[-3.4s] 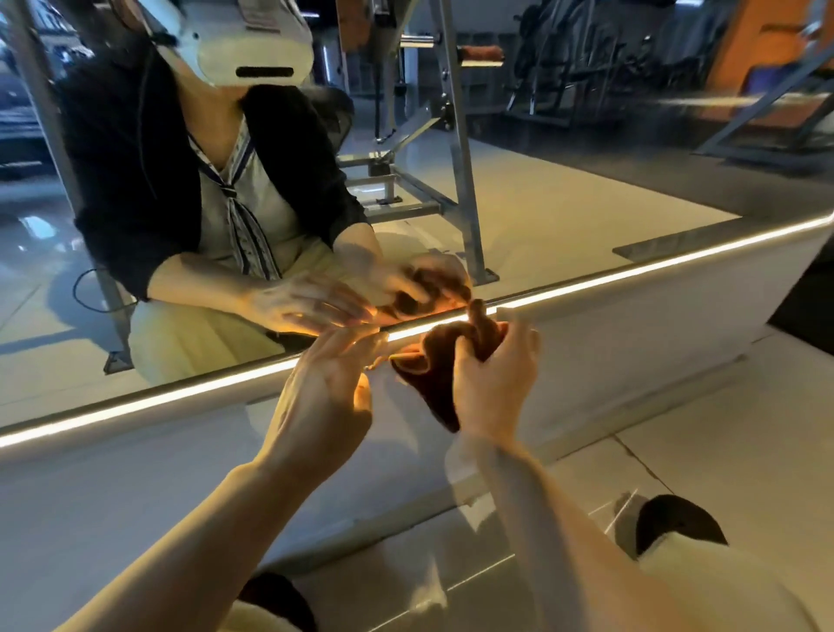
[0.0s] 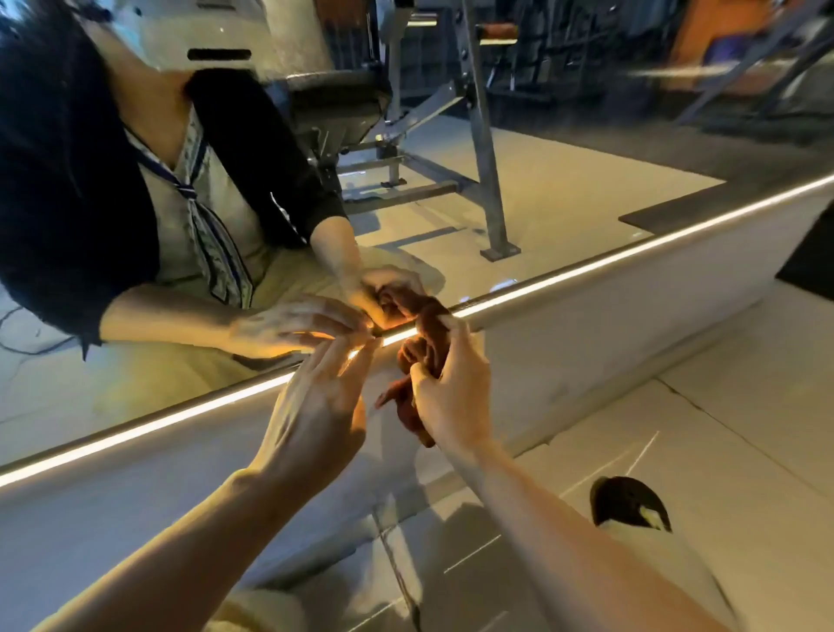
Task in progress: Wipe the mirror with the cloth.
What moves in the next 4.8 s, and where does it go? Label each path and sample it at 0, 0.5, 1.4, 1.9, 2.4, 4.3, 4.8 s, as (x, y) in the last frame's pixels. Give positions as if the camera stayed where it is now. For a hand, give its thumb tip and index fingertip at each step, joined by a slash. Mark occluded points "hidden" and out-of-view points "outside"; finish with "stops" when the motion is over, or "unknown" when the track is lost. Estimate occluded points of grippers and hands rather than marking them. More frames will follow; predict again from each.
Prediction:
dark red cloth: (424, 357) (380, 337) (318, 391) (252, 459) (148, 433) hidden hidden
left hand: (343, 409)/(366, 351) (293, 436)/(315, 368) (168, 498)/(214, 417) (114, 503)/(147, 433) (43, 511)/(91, 449) unknown
right hand: (421, 355)/(435, 313) (370, 354)/(379, 313) (319, 405)/(318, 357) (267, 432)/(251, 400) (143, 445)/(136, 397) unknown

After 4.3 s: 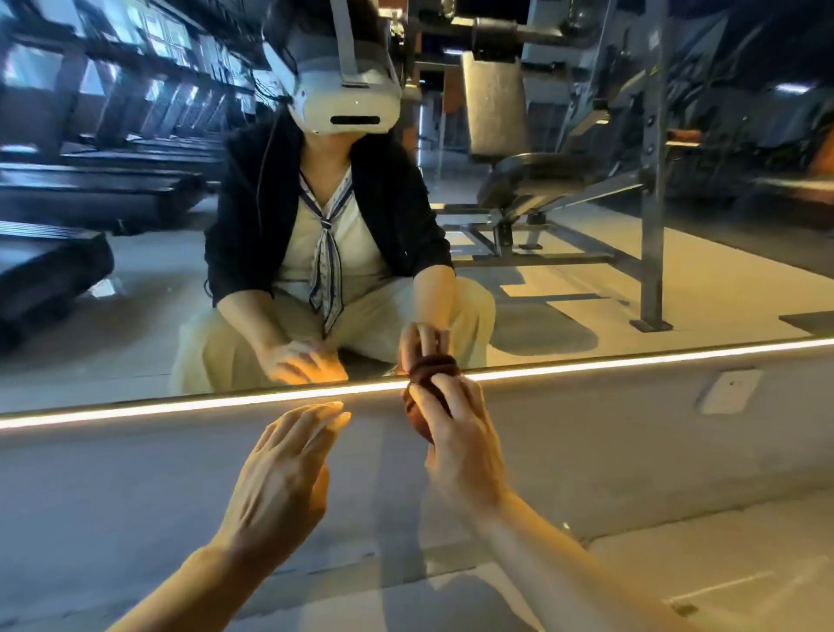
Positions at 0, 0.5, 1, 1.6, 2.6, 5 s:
dark red cloth: hidden hidden (378, 442) (398, 431) (174, 420) (56, 447)

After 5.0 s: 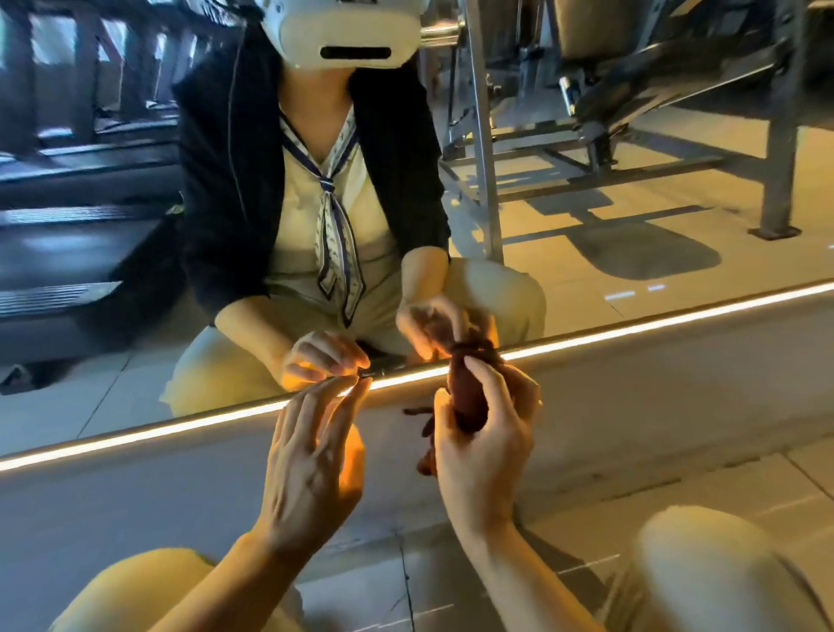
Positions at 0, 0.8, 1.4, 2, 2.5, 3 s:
dark red cloth: (465, 395) (360, 405) (344, 451) (362, 427) (309, 434) (253, 442)
left hand: (346, 433)/(357, 376) (289, 473)/(285, 397) (270, 496)/(266, 420) (231, 496)/(228, 419) unknown
right hand: (435, 393)/(464, 355) (368, 406)/(363, 372) (375, 422)/(394, 373) (391, 404)/(420, 376) unknown

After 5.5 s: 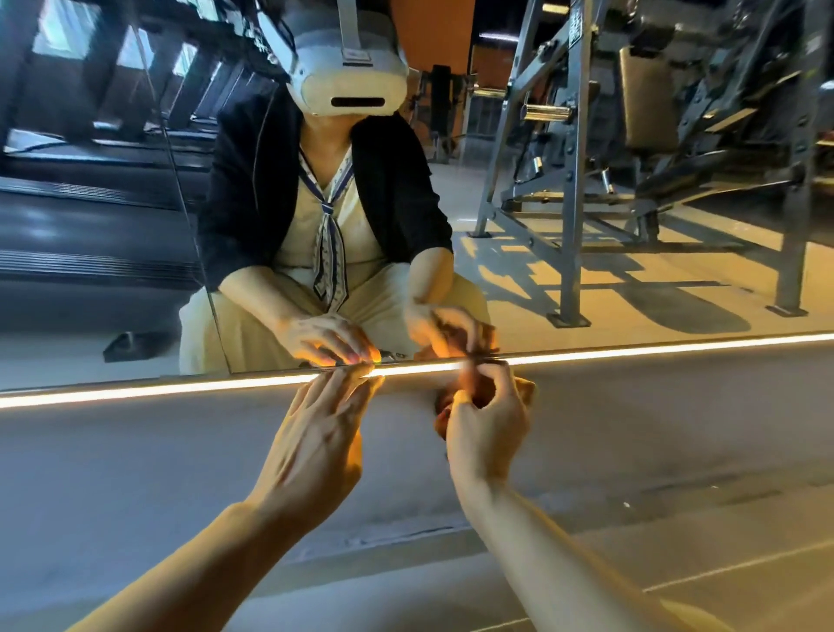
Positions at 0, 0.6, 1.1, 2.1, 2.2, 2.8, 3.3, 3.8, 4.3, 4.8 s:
dark red cloth: (467, 394) (413, 411) (396, 407) (374, 376) (279, 423) (340, 409) (301, 409) (280, 383) (249, 373) (257, 410)
left hand: (339, 430)/(372, 377) (321, 446)/(359, 389) (282, 450)/(320, 389) (227, 440)/(268, 376) (230, 429)/(268, 371) (169, 452)/(221, 382) (131, 451)/(189, 387) (110, 454)/(169, 389) (106, 461)/(160, 394) (99, 453)/(166, 406)
right hand: (469, 389)/(466, 364) (456, 391)/(446, 354) (432, 393)/(439, 352) (380, 390)/(381, 359) (315, 392)/(313, 358) (391, 395)/(404, 363) (338, 391)/(357, 357) (280, 403)/(274, 370) (266, 413)/(244, 374) (262, 434)/(261, 398)

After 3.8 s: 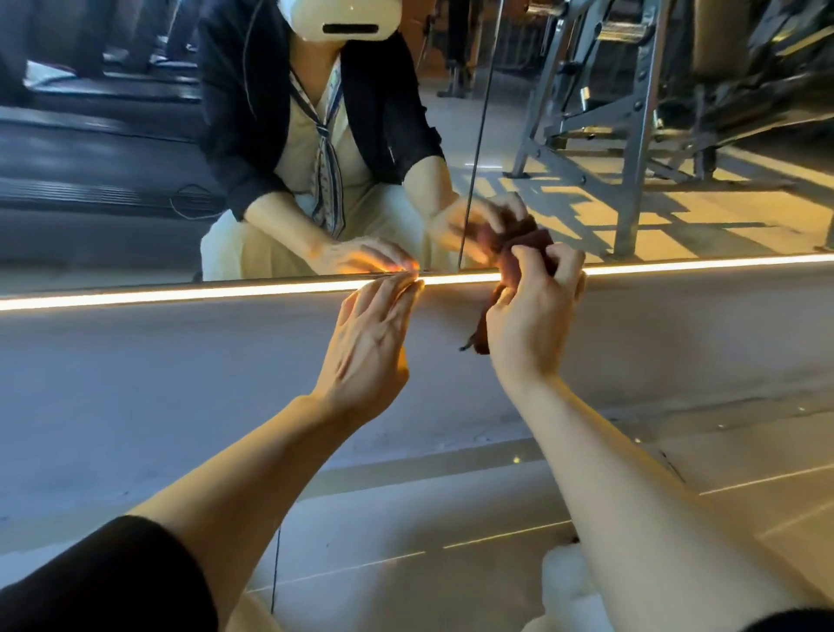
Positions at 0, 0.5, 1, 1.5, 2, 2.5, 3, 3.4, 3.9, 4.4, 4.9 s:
dark red cloth: (512, 276) (479, 269) (481, 302) (461, 326) (409, 339) (452, 278) (464, 309) (431, 320) (387, 273) (358, 272) (258, 295)
left hand: (381, 333)/(411, 282) (367, 341)/(402, 287) (375, 331)/(402, 299) (380, 315)/(408, 280) (350, 314)/(379, 281) (343, 313)/(372, 284) (302, 310)/(342, 286) (264, 327)/(311, 295) (232, 324)/(287, 281) (175, 331)/(218, 281) (126, 345)/(166, 296)
right hand: (511, 294)/(507, 264) (494, 304)/(477, 269) (488, 323)/(483, 293) (480, 333)/(478, 301) (445, 316)/(440, 285) (453, 301)/(478, 248) (471, 318)/(483, 276) (416, 326)/(456, 292) (379, 303)/(398, 260) (347, 316)/(363, 274) (260, 335)/(255, 284)

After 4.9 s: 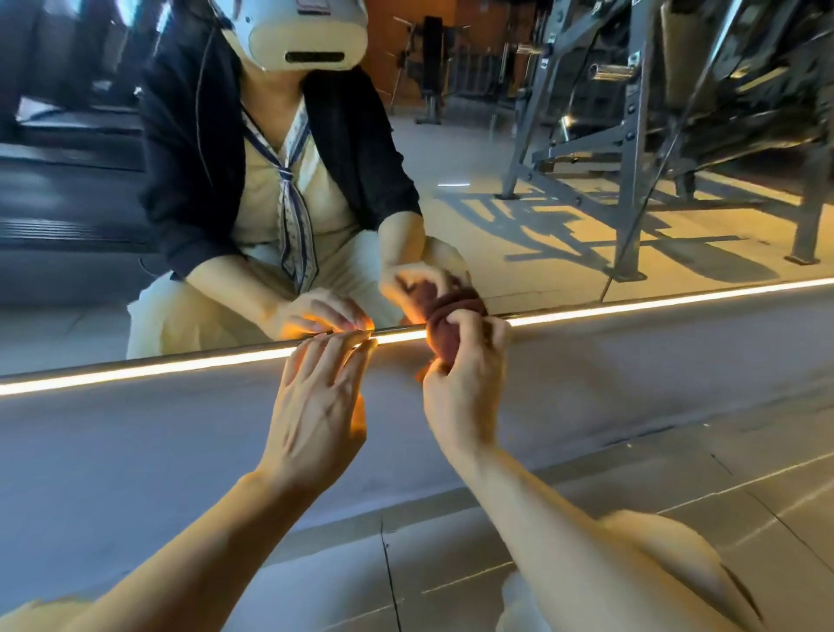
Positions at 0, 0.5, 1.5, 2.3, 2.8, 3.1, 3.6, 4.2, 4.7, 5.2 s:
dark red cloth: (444, 335) (387, 350) (455, 337) (309, 370) (331, 390) (272, 405) (296, 362) (312, 349) (215, 384) (202, 390)
left hand: (338, 387)/(362, 340) (340, 383)/(361, 346) (248, 411)/(295, 362) (189, 414)/(247, 369) (143, 427)/(207, 377) (168, 434)/(213, 363) (120, 444)/(180, 377) (45, 437)/(123, 377) outside outside/(48, 390)
right hand: (447, 370)/(441, 325) (402, 374)/(381, 329) (423, 357)/(458, 317) (321, 382)/(319, 338) (353, 401)/(363, 353) (298, 377)/(292, 352) (312, 360)/(337, 324) (308, 359)/(324, 323) (214, 402)/(235, 359) (220, 403)/(244, 363)

